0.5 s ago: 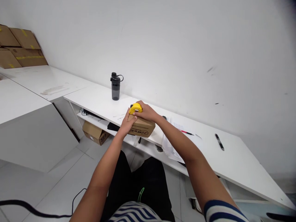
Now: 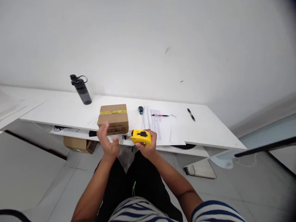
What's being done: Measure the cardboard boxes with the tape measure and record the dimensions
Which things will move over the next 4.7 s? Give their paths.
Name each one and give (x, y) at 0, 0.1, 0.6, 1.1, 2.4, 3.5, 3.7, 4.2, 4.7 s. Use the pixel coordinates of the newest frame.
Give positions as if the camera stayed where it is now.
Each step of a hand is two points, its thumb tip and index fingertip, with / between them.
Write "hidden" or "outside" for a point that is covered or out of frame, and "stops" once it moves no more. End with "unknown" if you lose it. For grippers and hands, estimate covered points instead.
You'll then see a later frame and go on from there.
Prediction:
yellow tape measure: (141, 137) (146, 139) (145, 119) (141, 118) stops
red and black pen: (160, 115) (160, 115) (160, 114) (170, 116) stops
left hand: (117, 135)/(109, 121) (137, 144)/(134, 130) (148, 121)/(144, 116) (145, 119)/(140, 115) (144, 120)/(140, 114) (145, 120)/(139, 115) (145, 119)/(140, 116) (144, 120)/(138, 112) (144, 120)/(138, 113)
right hand: (135, 143)/(140, 129) (150, 147)/(145, 132) (165, 115)/(164, 112) (165, 112)/(160, 117) (162, 115)/(162, 121) stops

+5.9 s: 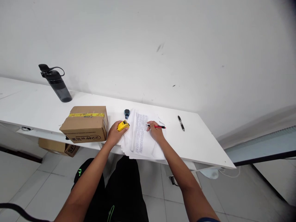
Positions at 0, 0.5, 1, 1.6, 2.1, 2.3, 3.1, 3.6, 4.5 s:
yellow tape measure: (123, 126) (123, 126) (123, 125) (102, 133) (66, 119) (65, 120) (106, 117) (102, 114) (74, 107)
red and black pen: (157, 127) (157, 128) (145, 125) stops
left hand: (127, 128)/(123, 122) (127, 128)/(123, 122) (126, 128)/(123, 122) (94, 144)/(96, 123) (71, 129)/(64, 117) (70, 129)/(66, 118) (70, 127)/(69, 118) (70, 127)/(69, 117) (70, 116)/(63, 110)
right hand: (150, 121)/(147, 124) (151, 122)/(149, 122) (156, 125)/(152, 118) (101, 153)/(111, 121) (63, 121)/(62, 109) (64, 126)/(58, 113) (107, 122)/(101, 112) (101, 121)/(101, 107) (70, 110)/(79, 101)

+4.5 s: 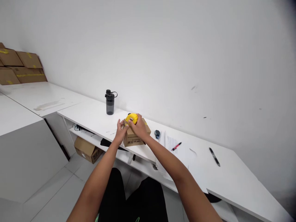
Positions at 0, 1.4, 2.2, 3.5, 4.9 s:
yellow tape measure: (132, 118) (134, 118) (140, 125) (150, 132) (153, 135)
left hand: (126, 124)/(119, 119) (128, 123)/(132, 122) (128, 123)/(131, 121) (134, 121)/(130, 123) (134, 120)/(129, 123)
right hand: (130, 120)/(135, 114) (133, 120)/(132, 112) (139, 127)/(138, 120) (149, 135)/(149, 126) (152, 138)/(152, 130)

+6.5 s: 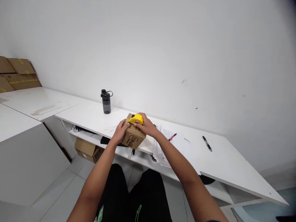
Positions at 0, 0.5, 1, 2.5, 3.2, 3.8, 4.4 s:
yellow tape measure: (136, 119) (136, 120) (147, 124) (137, 117) (202, 137) (178, 147) (164, 136)
small cardboard box with yellow tape: (133, 133) (141, 137) (141, 137) (143, 136) (137, 126) (140, 124) (140, 124)
left hand: (130, 124)/(128, 120) (134, 125)/(134, 119) (132, 125)/(134, 121) (132, 125)/(131, 121) (127, 122)/(124, 118) (184, 148)/(178, 148) (168, 136)/(163, 135)
right hand: (135, 124)/(136, 115) (135, 123)/(133, 115) (146, 127)/(143, 119) (137, 121)/(136, 110) (197, 139)/(210, 131) (194, 157)/(185, 144) (179, 134)/(175, 133)

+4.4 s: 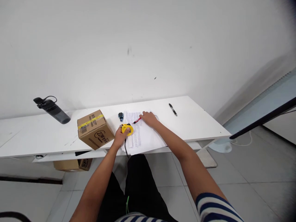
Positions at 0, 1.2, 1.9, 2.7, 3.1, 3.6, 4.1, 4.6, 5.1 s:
yellow tape measure: (127, 129) (129, 132) (129, 132) (129, 132) (128, 132) (128, 132) (128, 132) (128, 132) (113, 145)
red and black pen: (138, 120) (147, 123) (148, 123) (149, 122) (149, 123) (150, 122) (150, 122) (141, 116) (141, 116)
left hand: (129, 129)/(127, 127) (132, 132)/(127, 129) (132, 133)/(127, 128) (132, 132)/(127, 129) (132, 132)/(127, 129) (132, 132)/(127, 129) (132, 132)/(126, 129) (131, 132)/(125, 129) (113, 155)/(106, 143)
right hand: (144, 119)/(141, 118) (140, 122)/(142, 128) (141, 121)/(142, 127) (142, 121)/(143, 127) (143, 121)/(144, 127) (144, 118)/(144, 125) (144, 118)/(144, 121) (149, 119)/(152, 111) (131, 142)/(121, 128)

